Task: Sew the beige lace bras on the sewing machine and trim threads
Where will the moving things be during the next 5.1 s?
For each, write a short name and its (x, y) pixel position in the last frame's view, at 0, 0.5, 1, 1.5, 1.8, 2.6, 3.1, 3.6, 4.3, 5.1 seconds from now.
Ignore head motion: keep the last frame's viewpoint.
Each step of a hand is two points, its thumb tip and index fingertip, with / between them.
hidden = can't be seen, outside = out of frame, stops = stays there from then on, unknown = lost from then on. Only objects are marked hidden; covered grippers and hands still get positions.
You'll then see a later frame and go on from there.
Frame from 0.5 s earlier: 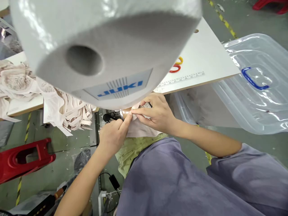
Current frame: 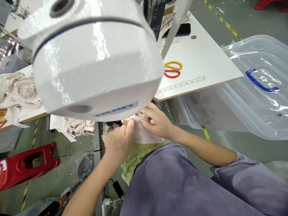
beige lace bra: (144, 132) (146, 127) (146, 127) (147, 127) (148, 127) (138, 154) (131, 145) (134, 148) (144, 137) (136, 143)
red and yellow scissors: (171, 70) (171, 70) (171, 70) (171, 70) (171, 70) (171, 70) (171, 70) (171, 70) (168, 66) (148, 140)
left hand: (126, 130)/(131, 120) (126, 125)/(129, 119) (124, 125)/(128, 118) (125, 126)/(127, 119) (126, 126)/(128, 117) (120, 147)/(123, 150) (118, 142)/(121, 144) (122, 143)/(127, 144) (132, 136)/(132, 142) (128, 138)/(133, 140)
right hand: (141, 120)/(134, 112) (137, 111)/(127, 107) (136, 111)/(127, 106) (138, 111)/(127, 106) (139, 111)/(128, 104) (131, 161)/(129, 157) (123, 140)/(124, 138) (128, 142)/(126, 134) (173, 68)/(168, 64) (151, 146)/(146, 138)

